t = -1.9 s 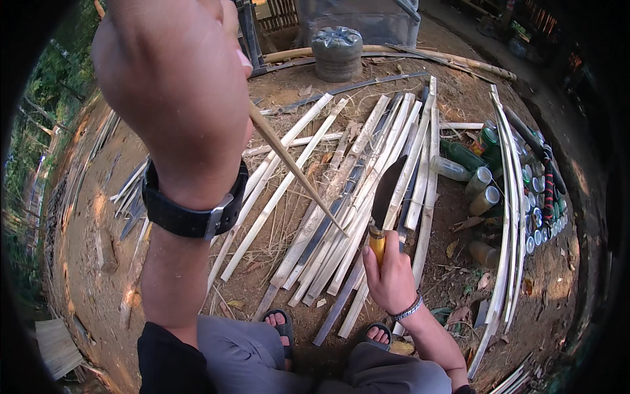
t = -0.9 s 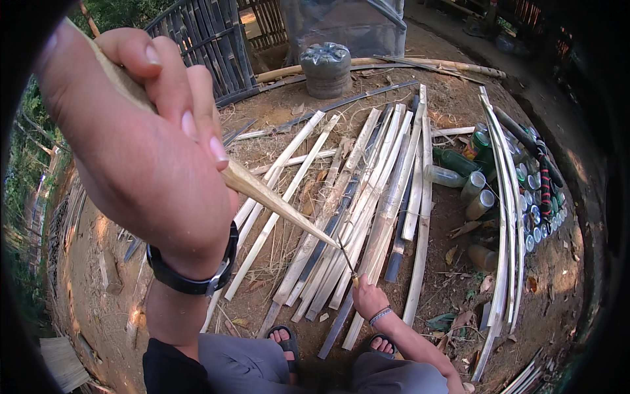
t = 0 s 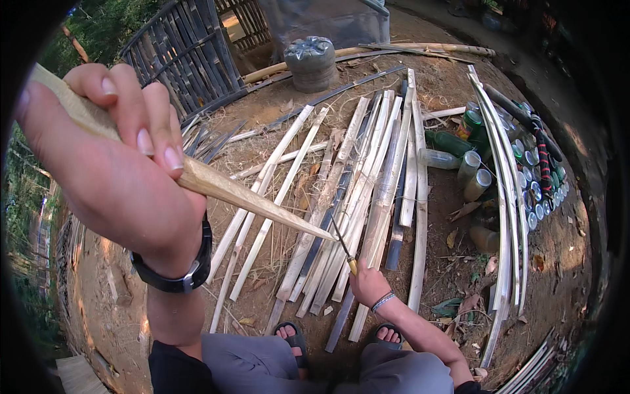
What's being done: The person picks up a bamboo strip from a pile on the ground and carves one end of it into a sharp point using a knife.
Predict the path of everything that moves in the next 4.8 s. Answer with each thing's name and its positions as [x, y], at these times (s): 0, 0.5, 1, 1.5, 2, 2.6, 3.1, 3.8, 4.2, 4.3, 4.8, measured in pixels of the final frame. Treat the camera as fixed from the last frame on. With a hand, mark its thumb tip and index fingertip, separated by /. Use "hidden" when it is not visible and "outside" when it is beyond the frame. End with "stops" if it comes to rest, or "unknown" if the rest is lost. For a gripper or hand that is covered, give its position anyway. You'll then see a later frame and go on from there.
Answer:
pale flat bamboo strip: [224, 189] [222, 196] [228, 193] [241, 186] [235, 185] hidden hidden hidden [233, 185] [230, 191] [224, 237]
knife with yellow handle: [346, 251] [348, 229] [360, 233] [348, 246] [350, 254] [362, 219] [368, 206] [353, 255] [349, 242] [356, 258] [360, 265]
left hand: [41, 101]/[113, 99] [42, 94]/[112, 95] [60, 92]/[106, 99] [62, 81]/[107, 91] [77, 75]/[114, 74] unknown
right hand: [349, 269]/[359, 262] [344, 262]/[358, 254] [347, 257]/[360, 252] [348, 265]/[358, 258] [356, 272]/[363, 265] [357, 254]/[369, 247] [358, 241]/[371, 231] [356, 268]/[365, 264] [360, 268]/[368, 264] [362, 273]/[370, 270] [360, 276]/[370, 276]

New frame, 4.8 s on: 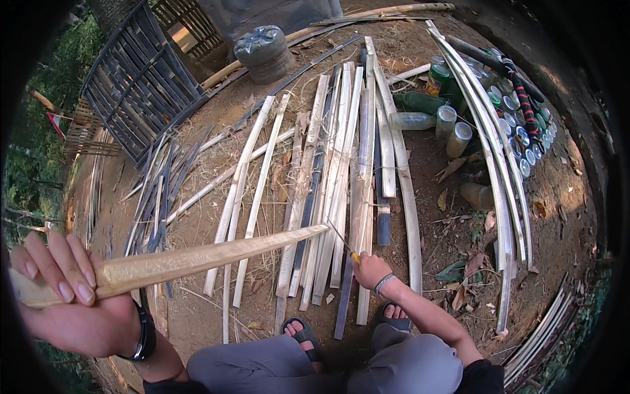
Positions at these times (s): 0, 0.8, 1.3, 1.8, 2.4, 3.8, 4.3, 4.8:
pale flat bamboo strip: [172, 264] [217, 331] [226, 325] [219, 323] [218, 326] [204, 315] [204, 313] [212, 322]
knife with yellow handle: [348, 247] [285, 298] [313, 256] [301, 269] [299, 270] [311, 241] [274, 282] [305, 251]
right hand: [349, 259]/[360, 256] [302, 302]/[312, 295] [319, 263]/[331, 270] [312, 264]/[326, 277] [311, 267]/[324, 282] [310, 259]/[323, 266] [291, 281]/[306, 283] [302, 269]/[316, 267]

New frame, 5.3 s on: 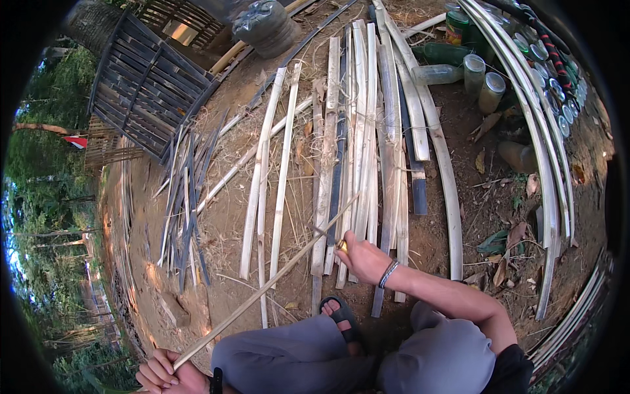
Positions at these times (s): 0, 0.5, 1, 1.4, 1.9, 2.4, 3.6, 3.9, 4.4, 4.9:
pale flat bamboo strip: [241, 309] [244, 315] [245, 316] [247, 321] [248, 321] [249, 320] [247, 313] [246, 313] [249, 313] [243, 307]
knife with yellow handle: [334, 239] [316, 263] [344, 237] [324, 267] [349, 233] [333, 250] [342, 234] [348, 227] [345, 233] [358, 217]
left hand: outside/[164, 393] outside outside outside outside outside outside outside outside outside
right hand: [337, 257]/[350, 251] [339, 268]/[351, 260] [346, 259]/[357, 250] [337, 279]/[348, 267] [351, 258]/[361, 250] [344, 255]/[355, 248] [355, 246]/[364, 237] [362, 238]/[370, 231] [354, 251]/[363, 244] [363, 230]/[371, 226]

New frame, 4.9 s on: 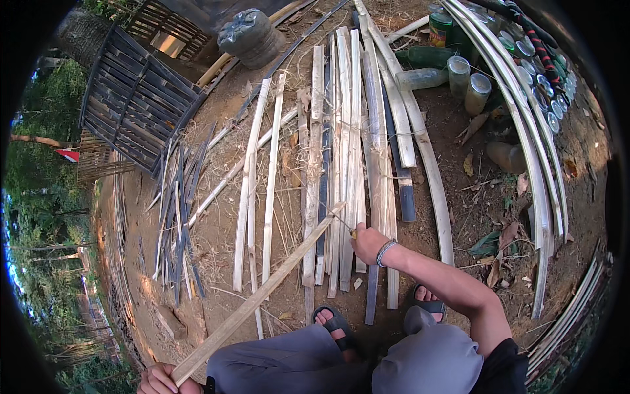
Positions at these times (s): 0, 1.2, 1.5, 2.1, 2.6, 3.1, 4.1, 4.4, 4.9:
pale flat bamboo strip: [235, 320] [229, 341] [240, 344] [235, 342] [240, 350] [240, 339] [115, 322] [111, 269] [106, 241]
knife with yellow handle: [348, 227] [260, 302] [278, 293] [276, 290] [300, 256] [346, 221] [341, 213] [341, 213] hidden
left hand: outside outside outside outside outside outside [107, 321]/[146, 310] [105, 278]/[140, 271] [106, 245]/[134, 242]
right hand: [353, 239]/[362, 234] [322, 296]/[335, 282] [328, 287]/[343, 278] [327, 294]/[342, 285] [340, 261]/[353, 255] [363, 227]/[374, 223] [440, 151]/[436, 148] [459, 221]/[459, 199] [198, 217]/[196, 218]

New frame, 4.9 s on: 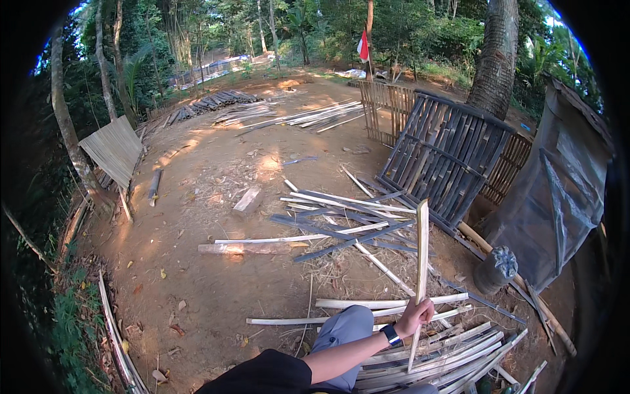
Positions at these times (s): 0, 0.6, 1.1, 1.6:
pale flat bamboo strip: [421, 284] [412, 286] [411, 293] [400, 296]
left hand: [427, 299]/[426, 319] [418, 299]/[422, 319] [418, 310]/[421, 329] [409, 311]/[413, 330]
right hand: [426, 339]/[426, 339] [425, 306]/[416, 317] [426, 311]/[417, 322] outside

